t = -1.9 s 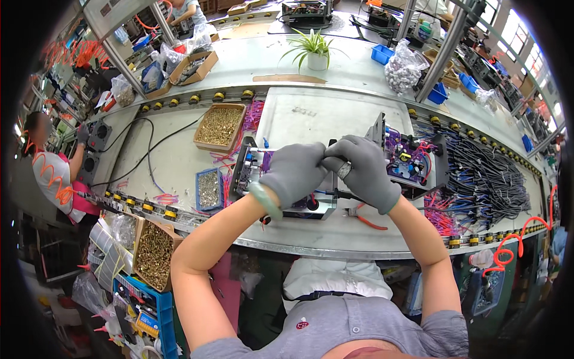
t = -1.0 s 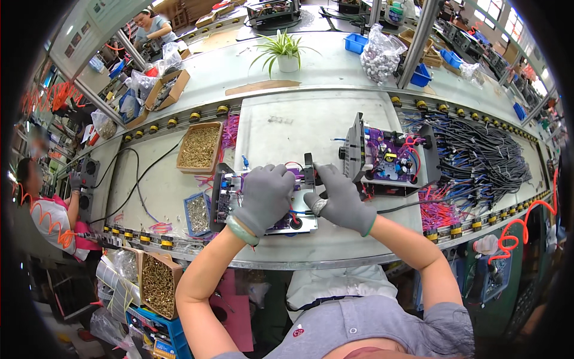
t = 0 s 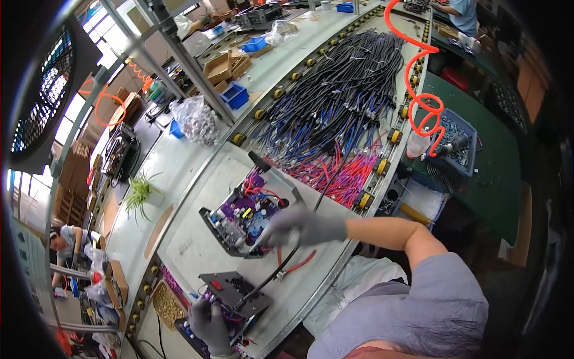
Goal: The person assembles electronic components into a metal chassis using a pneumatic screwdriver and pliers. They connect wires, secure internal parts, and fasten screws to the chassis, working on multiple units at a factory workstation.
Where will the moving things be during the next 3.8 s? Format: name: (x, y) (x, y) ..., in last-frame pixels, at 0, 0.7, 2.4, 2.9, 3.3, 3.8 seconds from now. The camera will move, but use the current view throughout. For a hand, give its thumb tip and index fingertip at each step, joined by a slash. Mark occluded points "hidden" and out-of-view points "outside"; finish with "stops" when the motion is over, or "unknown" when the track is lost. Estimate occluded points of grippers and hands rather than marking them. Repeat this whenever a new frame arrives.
open metal chassis with purple circuit board: (251, 211) (251, 211) (265, 212) (264, 221) (270, 217) (257, 213)
black power cable: hidden (314, 130) (295, 182) (276, 147) (279, 134) (263, 162)
left hand: (214, 305)/(209, 306) (212, 304)/(208, 306) (230, 206)/(227, 209) (250, 162)/(250, 162) (255, 165)/(255, 168) (262, 180)/(258, 179)
right hand: (274, 244)/(267, 241) (313, 137)/(315, 131) (292, 197)/(292, 176) (261, 174)/(240, 148) (264, 159)/(256, 153) (267, 170)/(260, 154)

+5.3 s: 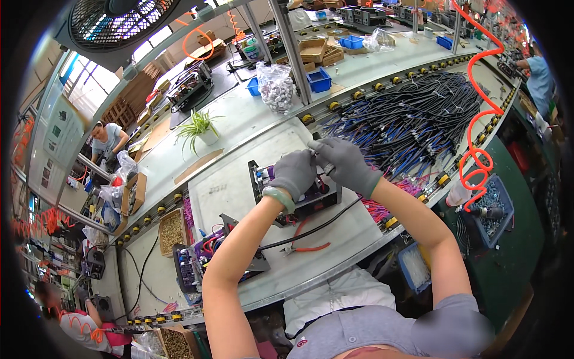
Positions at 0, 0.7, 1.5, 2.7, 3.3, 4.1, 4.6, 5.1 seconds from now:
open metal chassis with purple circuit board: (213, 258) (213, 258) (213, 258) (213, 258) (213, 258) (219, 252) (225, 246) (230, 240)
open metal chassis with purple circuit board: (298, 187) (298, 182) (297, 183) (300, 183) (293, 186) (297, 160) (304, 189) (309, 186)
black power cable: (321, 157) (329, 152) (329, 156) (333, 150) hidden hidden hidden hidden
left hand: (314, 157)/(306, 161) (312, 157)/(307, 158) (311, 160)/(309, 159) (314, 153)/(312, 149) (166, 278)/(166, 271) (215, 273)/(216, 275) (214, 268)/(209, 258) (191, 344)/(179, 341)
right hand: (321, 157)/(312, 144) (326, 152)/(326, 147) (327, 151)/(323, 143) (331, 150)/(319, 133) (314, 163)/(311, 145) (284, 134)/(285, 128) (303, 160)/(298, 150) (307, 152)/(305, 143)

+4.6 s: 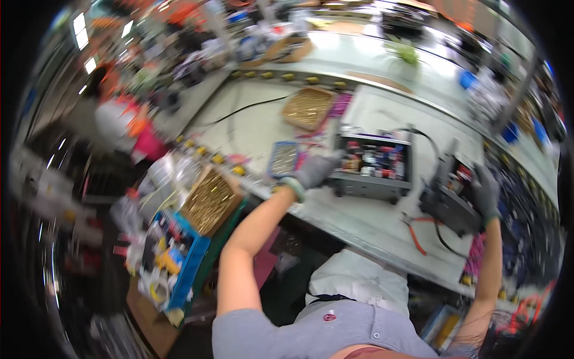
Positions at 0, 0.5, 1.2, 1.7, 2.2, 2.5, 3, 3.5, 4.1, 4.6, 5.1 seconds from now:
open metal chassis with purple circuit board: (455, 193) (455, 194) (466, 197) stops
pneumatic screwdriver: (491, 352) (491, 352) (491, 352) (486, 344) hidden (505, 301) (488, 290) (477, 278) (492, 270) (482, 253) (485, 237)
left hand: (335, 168)/(339, 157) (226, 201)/(215, 188) (316, 168)/(315, 160) (369, 166)/(370, 161) (395, 173)/(403, 176) (436, 214)/(432, 232) (439, 229)/(429, 245) (432, 230)/(433, 246) (347, 150)/(347, 154) (372, 148)/(370, 146) (352, 159)/(354, 147)
right hand: (474, 175)/(476, 164) (478, 173)/(480, 165) (517, 295)/(527, 292) (485, 352)/(495, 344) (516, 319)/(527, 310) (496, 299)/(513, 275) (484, 287)/(499, 268) (469, 259)/(478, 254) (490, 271)/(496, 239) (474, 253)/(479, 219) (478, 236)/(479, 208)

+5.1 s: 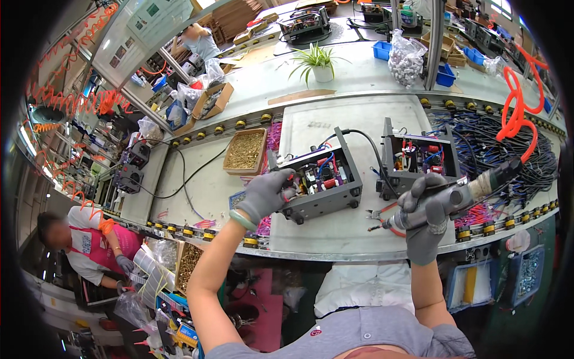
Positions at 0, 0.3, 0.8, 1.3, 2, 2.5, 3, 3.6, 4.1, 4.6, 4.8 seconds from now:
pneumatic screwdriver: (448, 200) (433, 170) (349, 115) (326, 124) (280, 130) (389, 180) (423, 217) (426, 234) (419, 195) (425, 179) (417, 162)
left hand: (293, 188)/(291, 175) (294, 190)/(294, 184) (301, 181)/(300, 177) (301, 181)/(301, 178) (297, 174)/(293, 172) (312, 238)/(323, 241) (332, 234)/(345, 236) (337, 232)/(347, 239) (314, 225)/(329, 229) (304, 188)/(301, 185) (294, 202)/(294, 202)
right hand: (438, 206)/(429, 175) (411, 183)/(405, 146) (318, 127)/(324, 113) (300, 138)/(306, 124) (270, 149)/(275, 134) (353, 202)/(350, 167) (400, 229)/(397, 198) (405, 241)/(390, 215) (410, 204)/(404, 172) (406, 191)/(399, 161) (401, 176)/(397, 149)

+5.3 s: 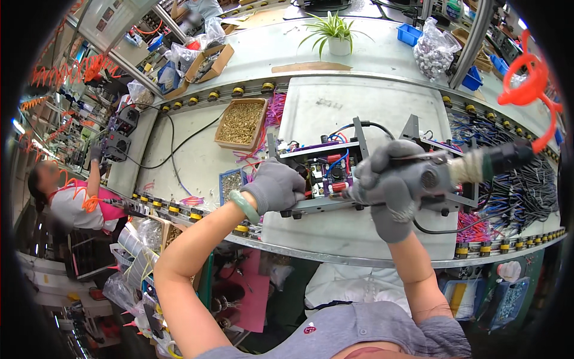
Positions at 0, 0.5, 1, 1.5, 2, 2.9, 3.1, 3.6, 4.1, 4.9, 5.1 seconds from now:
open metal chassis with purple circuit board: (439, 166) (439, 166) (439, 166) (439, 166) (439, 166) (431, 169) (433, 173) (430, 172) (435, 174) stops
pneumatic screwdriver: (435, 177) (363, 165) (294, 164) (472, 248) (505, 289) (513, 284) (511, 274) (508, 276) (509, 265) (507, 275) (508, 276)
left hand: (297, 196)/(295, 195) (299, 197)/(295, 197) (302, 190)/(303, 179) (329, 233)/(335, 237) (425, 232)/(425, 246) (417, 154)/(406, 151) (424, 159)/(416, 153) (419, 153)/(415, 148) (410, 167)/(414, 153) (410, 158)/(405, 151) (415, 155)/(409, 148)
right hand: (390, 189)/(393, 145) (310, 184)/(316, 158) (281, 192)/(284, 162) (451, 257)/(449, 221) (494, 290)/(505, 255) (507, 283)/(512, 253) (506, 272)/(509, 246) (502, 272)/(506, 247) (504, 260)/(506, 239) (500, 271)/(503, 252) (503, 271)/(505, 251)

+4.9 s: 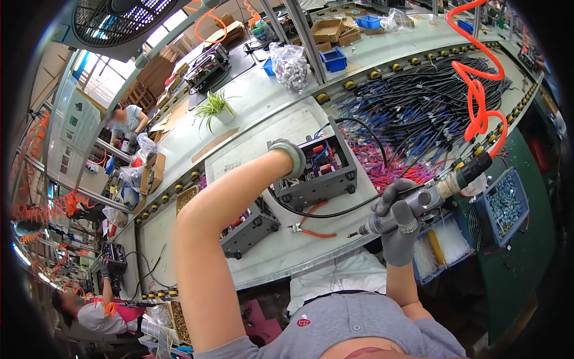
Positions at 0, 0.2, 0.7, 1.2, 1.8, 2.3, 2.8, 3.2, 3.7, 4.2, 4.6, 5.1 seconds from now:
open metal chassis with purple circuit board: (316, 168) (315, 168) (314, 168) (310, 168) (311, 174) (295, 171) (295, 171) (295, 171) (313, 167) (314, 166) stops
pneumatic screwdriver: (423, 200) (428, 200) (410, 186) (346, 119) (285, 113) (344, 122) (378, 209) (385, 219) (395, 205) (400, 175) (351, 137) (304, 143)
left hand: (290, 171)/(288, 168) (294, 166)/(291, 163) (292, 168)/(296, 162) (294, 167)/(297, 163) (297, 162)/(301, 155) (284, 222)/(296, 218) (308, 220)/(323, 222) (306, 222)/(318, 223) (309, 169)/(305, 167) (303, 185)/(302, 184) (304, 188)/(304, 186) (310, 185)/(311, 178)
right hand: (401, 205)/(402, 185) (409, 202)/(407, 181) (389, 188)/(391, 170) (316, 122)/(324, 112) (272, 129)/(278, 119) (300, 145)/(300, 130) (359, 218)/(364, 179) (375, 221)/(374, 183) (385, 208)/(388, 168) (379, 179)/(384, 145) (325, 141)/(333, 126) (280, 163)/(289, 144)

